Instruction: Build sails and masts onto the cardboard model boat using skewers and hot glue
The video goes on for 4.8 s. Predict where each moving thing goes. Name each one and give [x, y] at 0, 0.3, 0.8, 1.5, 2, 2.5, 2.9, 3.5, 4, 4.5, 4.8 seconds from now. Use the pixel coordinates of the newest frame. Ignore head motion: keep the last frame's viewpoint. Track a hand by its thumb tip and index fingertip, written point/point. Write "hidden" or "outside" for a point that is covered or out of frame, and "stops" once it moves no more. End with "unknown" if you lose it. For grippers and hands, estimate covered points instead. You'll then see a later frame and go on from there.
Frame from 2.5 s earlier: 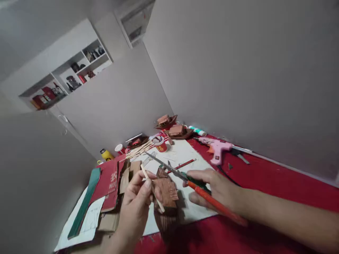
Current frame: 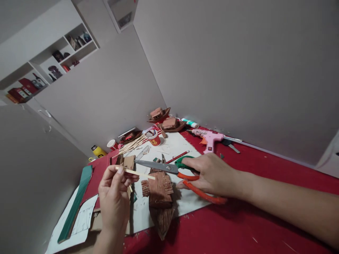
scissors with green and orange handles: [176, 170] [177, 169] [176, 174] [176, 174] [177, 174] [178, 176] [177, 178] [177, 177] [178, 179] [177, 179] [177, 176]
short wooden skewer piece: [136, 173] [132, 172] [128, 169] [129, 169] [127, 169] [128, 170] [127, 170] stops
left hand: [123, 168]/[122, 171] [124, 165]/[121, 170] [122, 163]/[120, 168] [118, 165]/[119, 167] [113, 166]/[114, 168] [114, 166]/[116, 168] stops
right hand: [176, 181]/[191, 175] [177, 181]/[190, 175] [177, 189]/[188, 176] [179, 192]/[191, 180] [179, 194]/[190, 180] [179, 194]/[192, 182] [179, 194]/[194, 184] [179, 195]/[192, 182] [180, 198]/[191, 184] [179, 198]/[193, 184] [178, 196]/[189, 180]

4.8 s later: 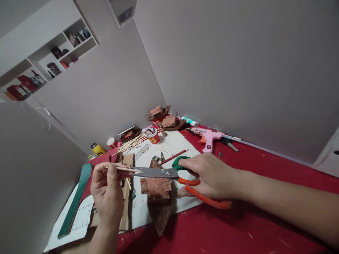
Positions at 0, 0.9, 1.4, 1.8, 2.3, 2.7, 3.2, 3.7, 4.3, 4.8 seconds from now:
short wooden skewer piece: [125, 169] [125, 171] [128, 171] [128, 172] [132, 174] [130, 168] [134, 168] [139, 170] [138, 168] [134, 167]
left hand: [113, 165]/[115, 167] [113, 166]/[115, 168] [117, 167]/[119, 168] [117, 167]/[119, 170] [122, 170]/[124, 173] [118, 171]/[124, 169] [131, 168]/[130, 171] [141, 172]/[140, 175] [136, 168]/[135, 170] [136, 169]/[128, 162]

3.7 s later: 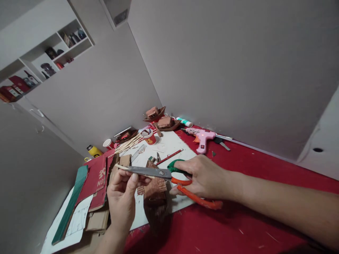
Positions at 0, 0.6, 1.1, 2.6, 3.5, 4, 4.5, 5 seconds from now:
left hand: [136, 174]/[135, 176] [130, 170]/[130, 171] [131, 171]/[123, 164] [133, 170]/[124, 159] [131, 173]/[127, 171] [131, 173]/[129, 172] [133, 173]/[130, 175] [135, 173]/[132, 175]

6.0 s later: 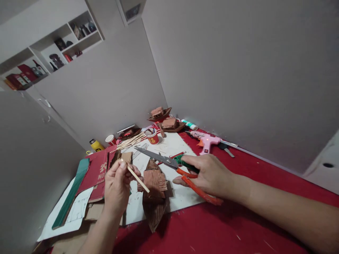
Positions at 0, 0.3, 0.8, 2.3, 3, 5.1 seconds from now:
scissors with green and orange handles: [176, 165] [177, 165] [179, 176] [159, 152] stops
short wooden skewer piece: [136, 176] [130, 174] [122, 176] [103, 171] [124, 169] [132, 177]
left hand: [127, 161]/[130, 170] [123, 161]/[127, 165] [113, 170]/[112, 173] [105, 169]/[112, 170] [126, 170]/[133, 175] [132, 181]/[138, 181]
right hand: [172, 181]/[188, 174] [172, 180]/[188, 175] [173, 193]/[184, 182] [159, 154]/[160, 149] [120, 167]/[132, 173] unknown

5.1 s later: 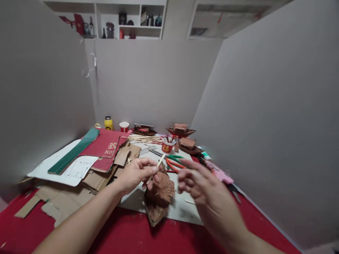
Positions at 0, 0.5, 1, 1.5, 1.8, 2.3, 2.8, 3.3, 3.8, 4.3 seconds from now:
short wooden skewer piece: [158, 165] [172, 175] [180, 184] [182, 187] [180, 188] [181, 196] [182, 194] [183, 200] [180, 192] [180, 184]
left hand: [161, 168]/[160, 171] [168, 177]/[165, 182] [181, 189]/[178, 198] [183, 191]/[178, 198] [182, 191]/[176, 201] [181, 193]/[184, 207] [182, 192]/[183, 199] [185, 200]/[192, 217] [181, 192]/[187, 205] [178, 189]/[186, 196]

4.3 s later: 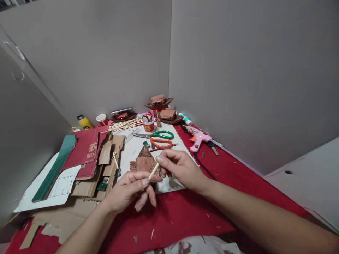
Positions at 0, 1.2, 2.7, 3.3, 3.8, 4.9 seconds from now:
short wooden skewer piece: [152, 174] [153, 171] [150, 183] stops
left hand: [150, 180]/[162, 180] [150, 176]/[147, 191] [140, 184]/[142, 181] [133, 173]/[132, 180] [126, 180]/[128, 179] [144, 200]/[147, 209]
right hand: [156, 158]/[163, 169] [155, 164]/[157, 167] [151, 178]/[154, 182] [151, 179]/[157, 184] [151, 181]/[158, 187] [151, 180]/[156, 188]

